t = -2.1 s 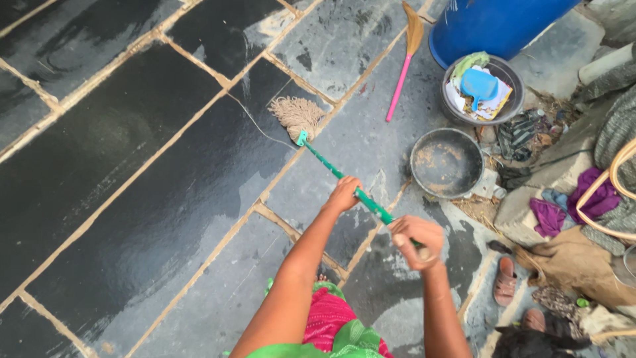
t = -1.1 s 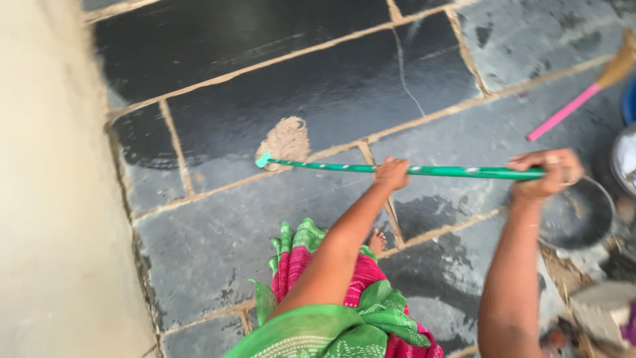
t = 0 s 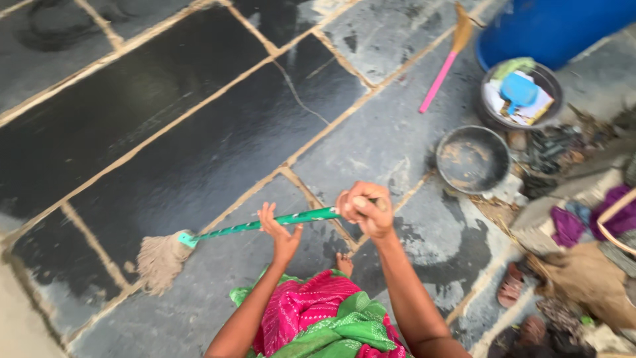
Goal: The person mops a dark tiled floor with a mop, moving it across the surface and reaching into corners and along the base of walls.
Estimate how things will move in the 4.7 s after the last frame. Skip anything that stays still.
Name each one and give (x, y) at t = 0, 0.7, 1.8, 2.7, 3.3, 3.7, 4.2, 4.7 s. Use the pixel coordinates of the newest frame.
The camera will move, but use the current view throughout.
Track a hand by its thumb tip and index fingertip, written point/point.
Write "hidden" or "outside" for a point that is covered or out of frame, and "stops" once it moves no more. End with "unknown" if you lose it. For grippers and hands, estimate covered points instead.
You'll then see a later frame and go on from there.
string mop with green handle: (250, 226) (457, 167) (297, 302) outside outside outside outside outside
left hand: (301, 224)/(272, 205) (452, 201)/(455, 184) (339, 279)/(341, 270) outside outside outside outside outside
right hand: (359, 200)/(352, 207) (509, 218)/(507, 218) (455, 276)/(446, 276) outside outside outside outside outside

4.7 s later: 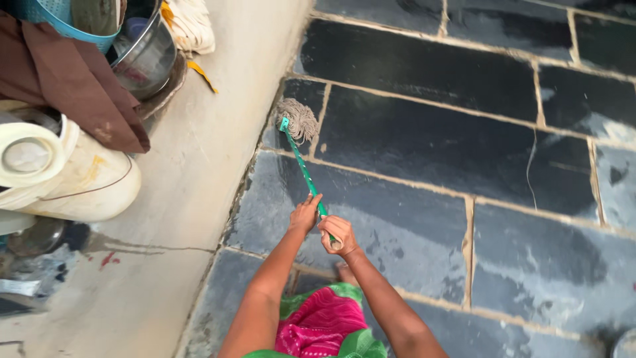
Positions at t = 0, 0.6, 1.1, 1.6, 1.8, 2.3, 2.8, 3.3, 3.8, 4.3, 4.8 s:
string mop with green handle: (311, 186) (327, 131) (347, 123) (356, 177) (345, 212) (270, 344) outside outside outside outside outside
left hand: (316, 213)/(320, 194) (339, 163)/(338, 148) (382, 140)/(377, 133) (400, 165)/(391, 160) (385, 187)/(375, 182) (301, 293)/(290, 290) (234, 309)/(218, 312) outside outside outside outside
right hand: (324, 230)/(320, 228) (365, 170)/(361, 171) (430, 104)/(423, 107) (491, 119)/(477, 115) (474, 132)/(458, 125) (334, 242)/(329, 242) (222, 255)/(223, 255) outside outside outside unknown

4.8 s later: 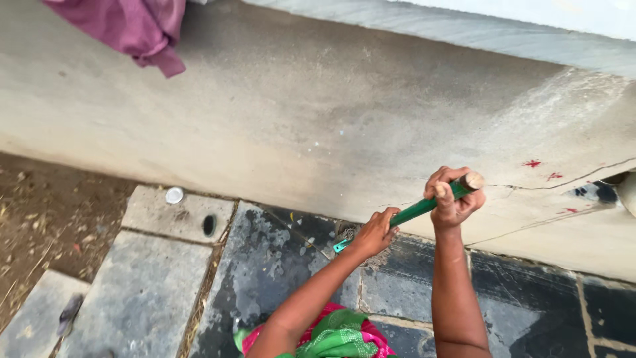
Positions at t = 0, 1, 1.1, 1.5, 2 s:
string mop with green handle: (394, 221) (302, 302) (297, 315) outside outside
left hand: (396, 229)/(397, 212) (318, 341)/(331, 327) (311, 349)/(324, 340) outside outside
right hand: (442, 184)/(443, 185) outside outside outside outside

